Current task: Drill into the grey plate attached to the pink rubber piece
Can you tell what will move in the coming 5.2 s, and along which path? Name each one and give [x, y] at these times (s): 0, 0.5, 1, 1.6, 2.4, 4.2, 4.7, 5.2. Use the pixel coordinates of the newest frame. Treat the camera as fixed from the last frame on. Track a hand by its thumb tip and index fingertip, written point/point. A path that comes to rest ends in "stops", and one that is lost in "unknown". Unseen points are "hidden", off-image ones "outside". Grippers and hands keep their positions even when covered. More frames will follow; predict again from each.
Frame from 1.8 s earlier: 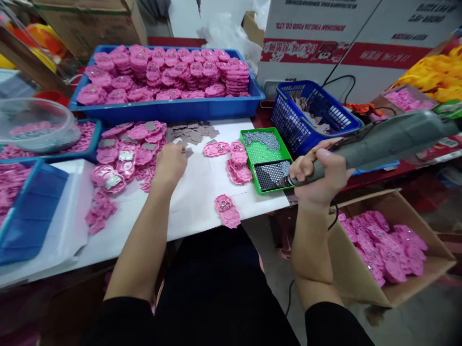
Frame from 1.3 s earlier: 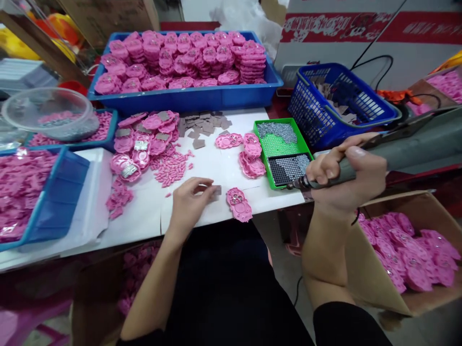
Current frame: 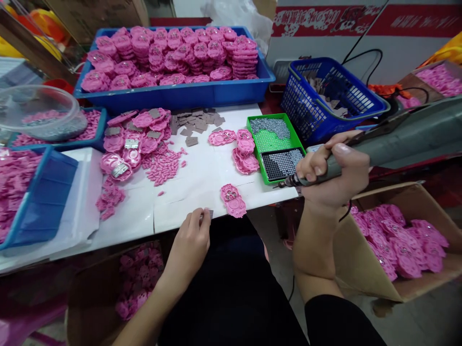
grey electric screwdriver: [386, 147] [433, 155] [441, 138] [420, 127] [420, 138] [412, 192] [373, 178] [339, 159]
small grey plate: [209, 213] [217, 215] [220, 220] [222, 215] [234, 196] [233, 197] [234, 196] [235, 194]
left hand: [201, 226]/[211, 210] [213, 220]/[220, 214] [214, 222]/[222, 217] [215, 219]/[219, 213] [233, 198]/[236, 197] [268, 227]/[269, 227] [235, 202]/[237, 193] [234, 200]/[238, 196]
right hand: [345, 135]/[334, 149] [395, 149]/[373, 157] [427, 137]/[388, 143] [376, 119]/[357, 132] [385, 130]/[363, 142] [399, 192]/[381, 201] [324, 167]/[318, 175] [288, 154]/[291, 162]

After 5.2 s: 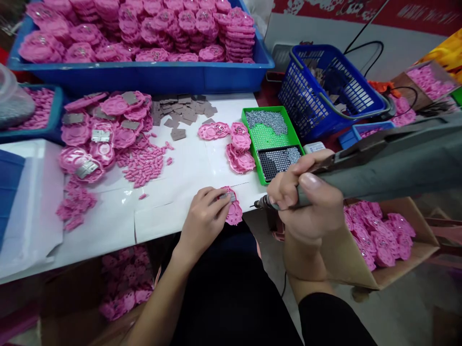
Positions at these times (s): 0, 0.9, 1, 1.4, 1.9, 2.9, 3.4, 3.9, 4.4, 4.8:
grey electric screwdriver: [368, 175] [305, 145] [301, 146] [295, 146] [324, 136] [369, 119] [364, 118] [326, 129] [276, 143] [276, 142]
small grey plate: [230, 196] [226, 195] [226, 195] [225, 194] [225, 195] [224, 203] stops
right hand: [301, 163]/[301, 170] [248, 156]/[254, 160] [246, 156]/[252, 161] [240, 155]/[248, 163] unknown

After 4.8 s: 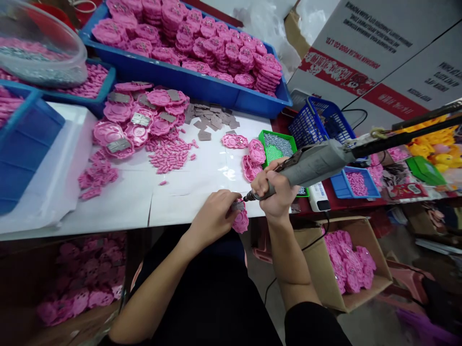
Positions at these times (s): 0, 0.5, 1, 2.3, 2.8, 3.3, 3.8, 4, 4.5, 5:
grey electric screwdriver: [303, 167] [294, 165] [294, 165] [357, 161] [378, 182] [315, 177] [309, 177] [314, 176] [326, 182] [331, 183]
pink rubber piece: [239, 216] [239, 217] [238, 217] [230, 205] [236, 209] [235, 209] [236, 209] [236, 209] [241, 208] [240, 206]
left hand: [237, 208]/[242, 201] [237, 208]/[241, 201] [236, 208]/[240, 200] [241, 205]/[232, 191] [237, 212]/[245, 194] [237, 213]/[245, 194] [237, 212]/[245, 196] [238, 212]/[246, 199] [242, 206]/[244, 207] [243, 206]/[240, 208]
right hand: [268, 169]/[271, 170] [256, 171]/[261, 171] [259, 168]/[263, 171] [328, 153]/[327, 163] [324, 172]/[323, 173] [275, 176]/[278, 176] [272, 175]/[275, 177] [275, 175]/[279, 174] [281, 178]/[283, 179] [282, 181]/[287, 181]

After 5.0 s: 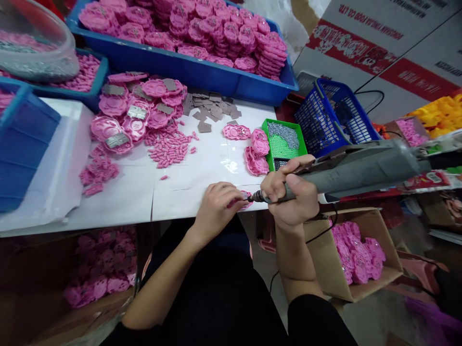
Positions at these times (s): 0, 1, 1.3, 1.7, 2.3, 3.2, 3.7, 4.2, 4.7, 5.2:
grey electric screwdriver: [343, 173] [327, 166] [320, 165] [312, 162] [301, 158] [369, 163] [379, 147] [367, 143] [361, 137] [358, 172]
small grey plate: hidden [243, 198] [242, 200] [243, 201] [242, 200] [240, 201] [239, 204] [237, 207] [241, 203] [239, 202]
pink rubber piece: [244, 200] [242, 200] [242, 201] [242, 202] [242, 201] [238, 202] [239, 199] [237, 207] [240, 198] [238, 197]
left hand: [247, 200]/[244, 202] [246, 206]/[246, 191] [246, 206]/[245, 192] [245, 206]/[245, 193] [245, 205]/[245, 192] [243, 205]/[245, 197] [240, 211]/[252, 203] [243, 207]/[239, 204] [242, 208]/[245, 198] [243, 210]/[244, 197]
right hand: [287, 172]/[292, 172] [285, 162]/[288, 163] [279, 161]/[283, 163] [271, 163]/[277, 162] [260, 164]/[266, 163] [316, 161]/[311, 161] [346, 137]/[340, 147] [338, 134]/[335, 143] [332, 130]/[332, 140] [308, 167]/[305, 168]

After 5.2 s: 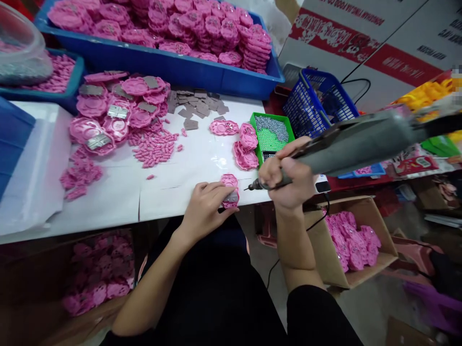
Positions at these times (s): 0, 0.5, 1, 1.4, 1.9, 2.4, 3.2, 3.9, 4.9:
grey electric screwdriver: [336, 154] [300, 151] [302, 151] [310, 156] [311, 155] [307, 155] [296, 155] [291, 159] [385, 160]
pink rubber piece: [230, 191] [230, 191] [230, 190] [231, 191] [231, 191] [231, 191] [231, 192] [230, 193] [233, 200]
left hand: [235, 205]/[236, 192] [236, 205]/[235, 194] [239, 203]/[237, 190] [235, 195]/[236, 196] [237, 194]/[236, 193] [238, 205]/[237, 189] [239, 206]/[236, 194] [237, 206]/[233, 195] [229, 205]/[237, 200]
right hand: [288, 153]/[287, 156] [256, 157]/[262, 158] [260, 155]/[264, 159] [266, 154]/[267, 160] [264, 153]/[268, 158] [267, 152]/[269, 159] [253, 160]/[258, 165] [246, 170]/[253, 168] [356, 151]/[365, 159]

